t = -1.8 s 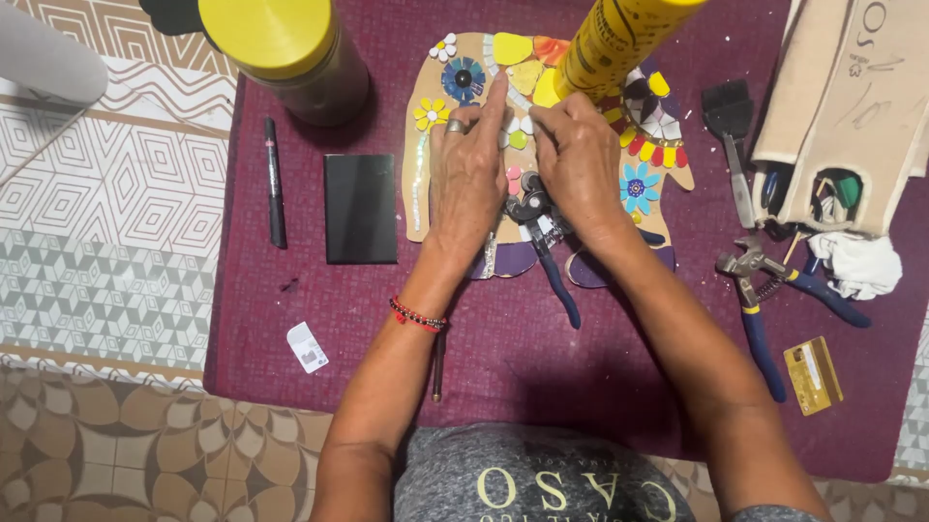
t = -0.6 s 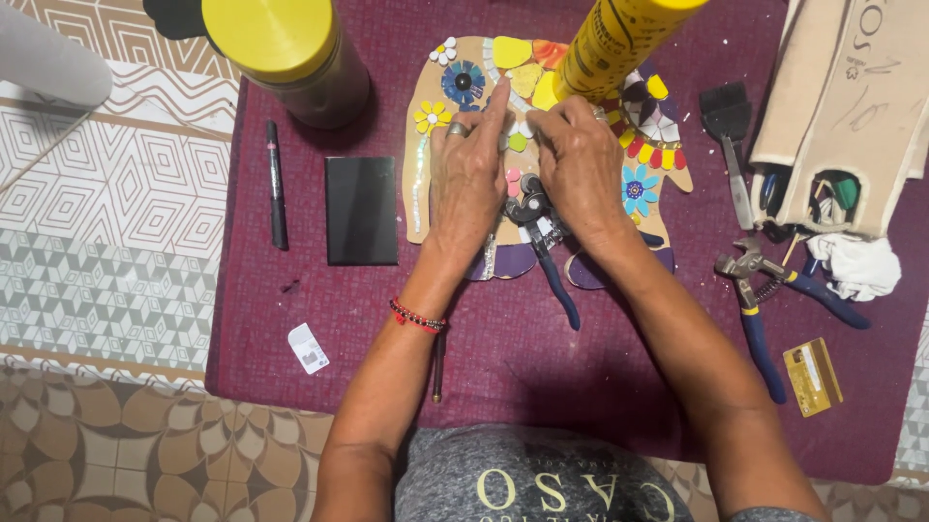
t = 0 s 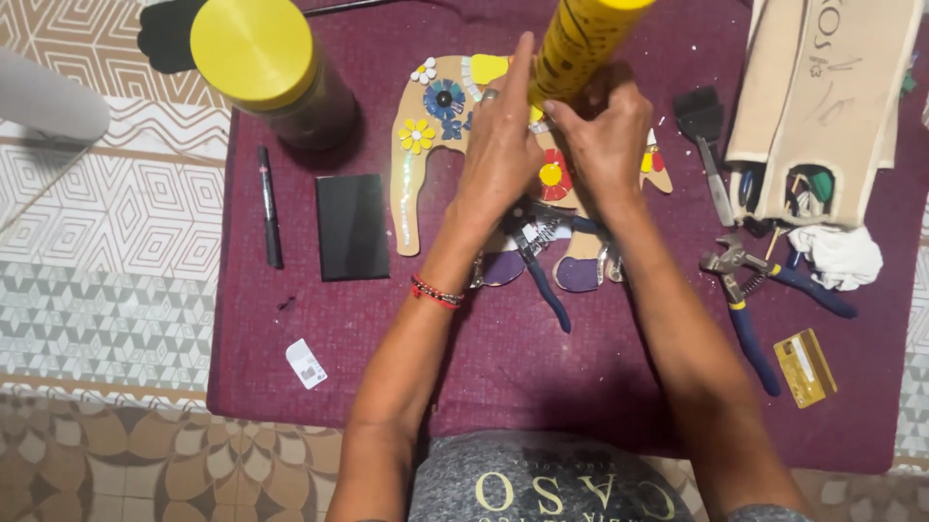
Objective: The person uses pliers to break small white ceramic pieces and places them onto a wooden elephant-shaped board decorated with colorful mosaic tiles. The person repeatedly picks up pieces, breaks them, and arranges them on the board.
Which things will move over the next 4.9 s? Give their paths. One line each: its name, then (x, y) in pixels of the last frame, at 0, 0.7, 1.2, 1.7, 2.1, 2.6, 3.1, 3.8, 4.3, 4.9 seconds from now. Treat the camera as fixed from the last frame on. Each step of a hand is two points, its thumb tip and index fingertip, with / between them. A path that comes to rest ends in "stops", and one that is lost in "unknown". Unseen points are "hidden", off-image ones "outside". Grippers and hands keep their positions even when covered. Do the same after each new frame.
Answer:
yellow glue bottle: (579, 46) (533, 19) (524, 60) stops
blue-handled wheeled tile nippers: (540, 241) (540, 241) (540, 241) (546, 233) (625, 176) (598, 212) (596, 219) (551, 240) (558, 250) (554, 252)
small white ceramic piece: hidden hidden hidden hidden hidden hidden (528, 186) (509, 188) (518, 199) (521, 204)
left hand: (517, 126)/(522, 37) (498, 85)/outside (483, 175)/(483, 143) (488, 191)/(500, 146) (495, 242)/(506, 253) (499, 232)/(513, 239) (529, 199)/(526, 179) (512, 189)/(499, 162) (511, 186)/(517, 192) (517, 192)/(520, 195)
right hand: (548, 101)/(585, 84) (536, 56)/(559, 27) (527, 307)/(566, 211) (552, 270)/(573, 208) (615, 229)/(603, 230) (613, 276)/(625, 277) (575, 264)/(543, 248) (539, 291)/(525, 276) (551, 305)/(532, 285) (553, 305)/(535, 287)

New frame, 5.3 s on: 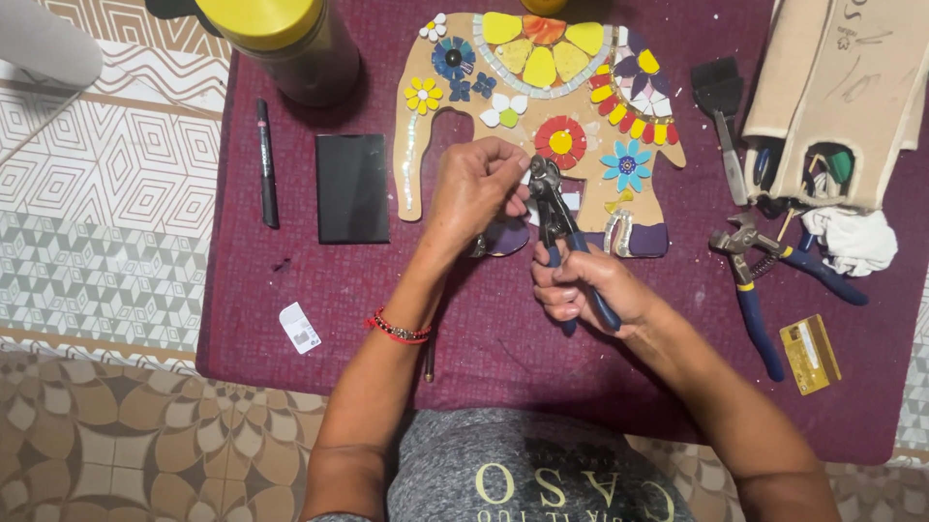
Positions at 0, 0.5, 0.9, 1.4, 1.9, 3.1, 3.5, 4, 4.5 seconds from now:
blue-handled wheeled tile nippers: (557, 228) (552, 239) (566, 227) (608, 139) (570, 132) (574, 162) (562, 179) stops
small white ceramic piece: (527, 175) (522, 187) (531, 170) (524, 154) (552, 156) (507, 127) stops
left hand: (525, 162)/(530, 164) (520, 175)/(526, 181) (527, 157)/(535, 162) (516, 142)/(519, 128) (555, 166)/(555, 149) (503, 127)/(506, 110) (507, 129)/(510, 114) (503, 133)/(506, 119) (502, 135)/(505, 120)
right hand: (553, 279)/(537, 258) (548, 284)/(534, 266) (560, 285)/(544, 257) (620, 229)/(546, 178) (569, 189)/(592, 121) (589, 225)/(575, 233) (583, 252)/(568, 262) (583, 262)/(568, 259) (574, 265)/(559, 259)

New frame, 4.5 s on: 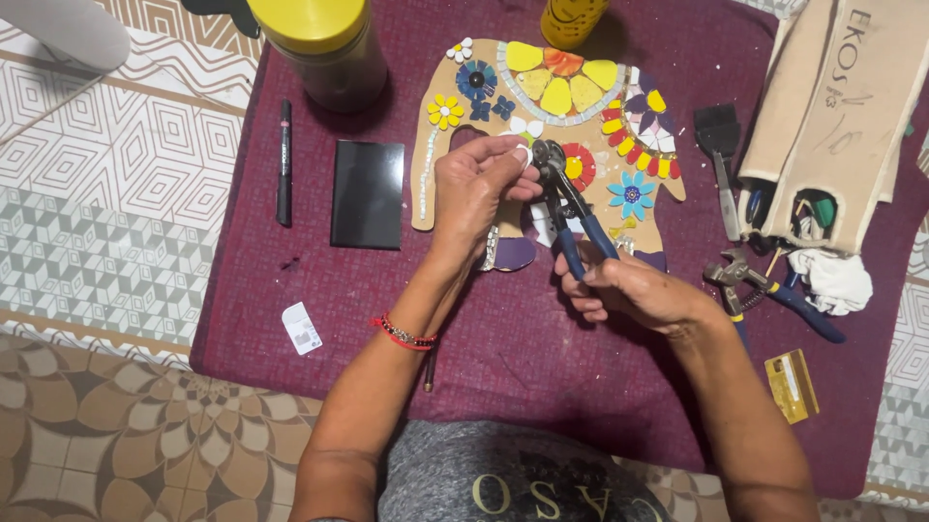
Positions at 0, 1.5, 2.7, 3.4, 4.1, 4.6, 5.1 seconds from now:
blue-handled wheeled tile nippers: (569, 203) (587, 189) (597, 195) (580, 207) (571, 214) (570, 224) (575, 217)
small white ceramic piece: (524, 154) (535, 152) (540, 159) (537, 162) (533, 170) stops
left hand: (522, 155)/(524, 141) (528, 155)/(541, 133) (546, 159)/(546, 141) (539, 161)/(538, 143) (531, 164)/(534, 150) (533, 170)/(535, 156) (543, 172)/(537, 151)
right hand: (583, 283)/(568, 277) (601, 269)/(578, 267) (613, 274)/(600, 272) (600, 285)/(592, 284) (584, 292)/(568, 288) (575, 302)/(559, 292) (585, 297)/(568, 285)

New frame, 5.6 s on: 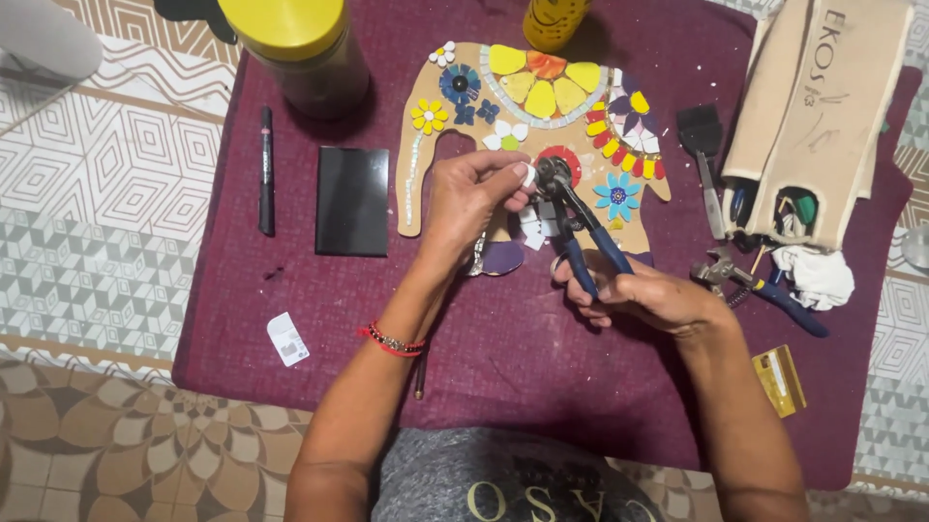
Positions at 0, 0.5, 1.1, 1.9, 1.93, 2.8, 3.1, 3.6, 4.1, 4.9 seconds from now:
right hand: (601, 302)/(576, 291) (600, 302)/(580, 292) (599, 304)/(558, 284) (582, 310)/(561, 295) (582, 310)/(561, 296) (586, 311)/(562, 302) (587, 316)/(559, 298) (582, 312)/(563, 299) (602, 304)/(569, 287) (603, 313)/(563, 294)

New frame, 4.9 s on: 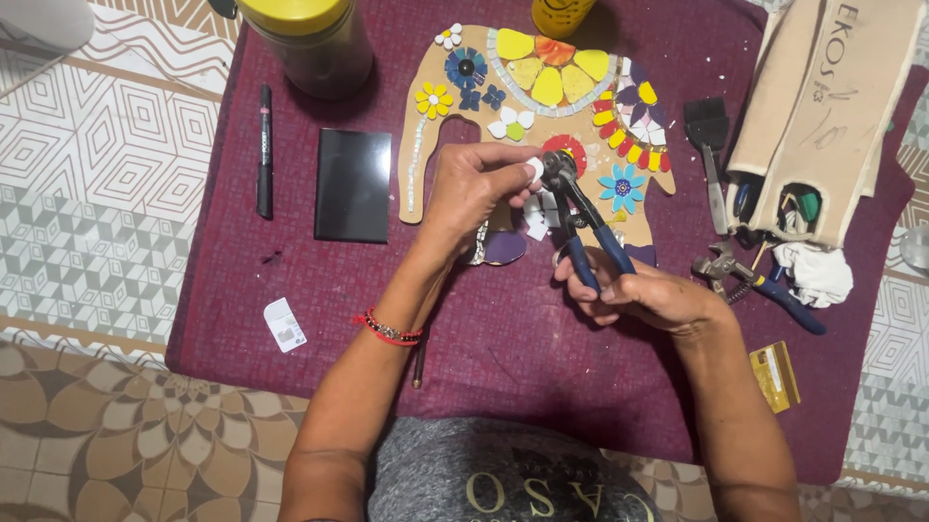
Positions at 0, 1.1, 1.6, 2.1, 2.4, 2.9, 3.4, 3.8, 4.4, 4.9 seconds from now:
blue-handled wheeled tile nippers: (579, 213) (590, 199) (592, 201) (587, 209) (578, 219) (572, 224) (566, 225) (561, 226) (560, 228) (594, 202)
left hand: (531, 171)/(535, 148) (517, 145)/(543, 138) (534, 165)/(534, 128) (532, 164)/(538, 145) (530, 168)/(541, 151) (529, 172)/(536, 156) (528, 173)/(535, 157) (523, 174)/(530, 159) (523, 175)/(528, 160) (544, 179)/(539, 167)
right hand: (607, 305)/(566, 285) (607, 284)/(579, 270) (609, 289)/(585, 270) (593, 295)/(585, 287) (587, 301)/(574, 285) (586, 311)/(562, 291) (579, 316)/(548, 293) (573, 316)/(547, 294) (571, 312)/(554, 292) (601, 289)/(575, 266)

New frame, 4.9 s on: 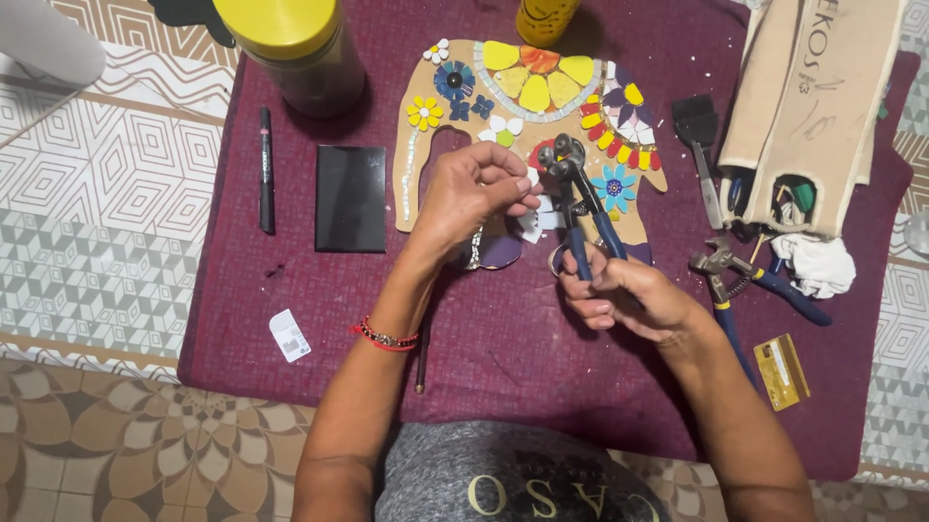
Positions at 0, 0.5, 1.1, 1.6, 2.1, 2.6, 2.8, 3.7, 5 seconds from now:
blue-handled wheeled tile nippers: (582, 203) (592, 194) (590, 194) (581, 201) (580, 202) (571, 215) (567, 218) (564, 218) (560, 223)
left hand: (531, 183)/(527, 172) (519, 200)/(540, 164) (535, 197)/(530, 144) (527, 164)/(533, 159) (514, 167)/(530, 146) (522, 165)/(528, 160) stops
right hand: (593, 288)/(567, 266) (602, 282)/(573, 256) (598, 282)/(570, 258) (594, 291)/(566, 266) (593, 290)/(568, 271) (595, 302)/(565, 279) (594, 306)/(558, 281) (588, 304)/(558, 286) (577, 307)/(550, 290)

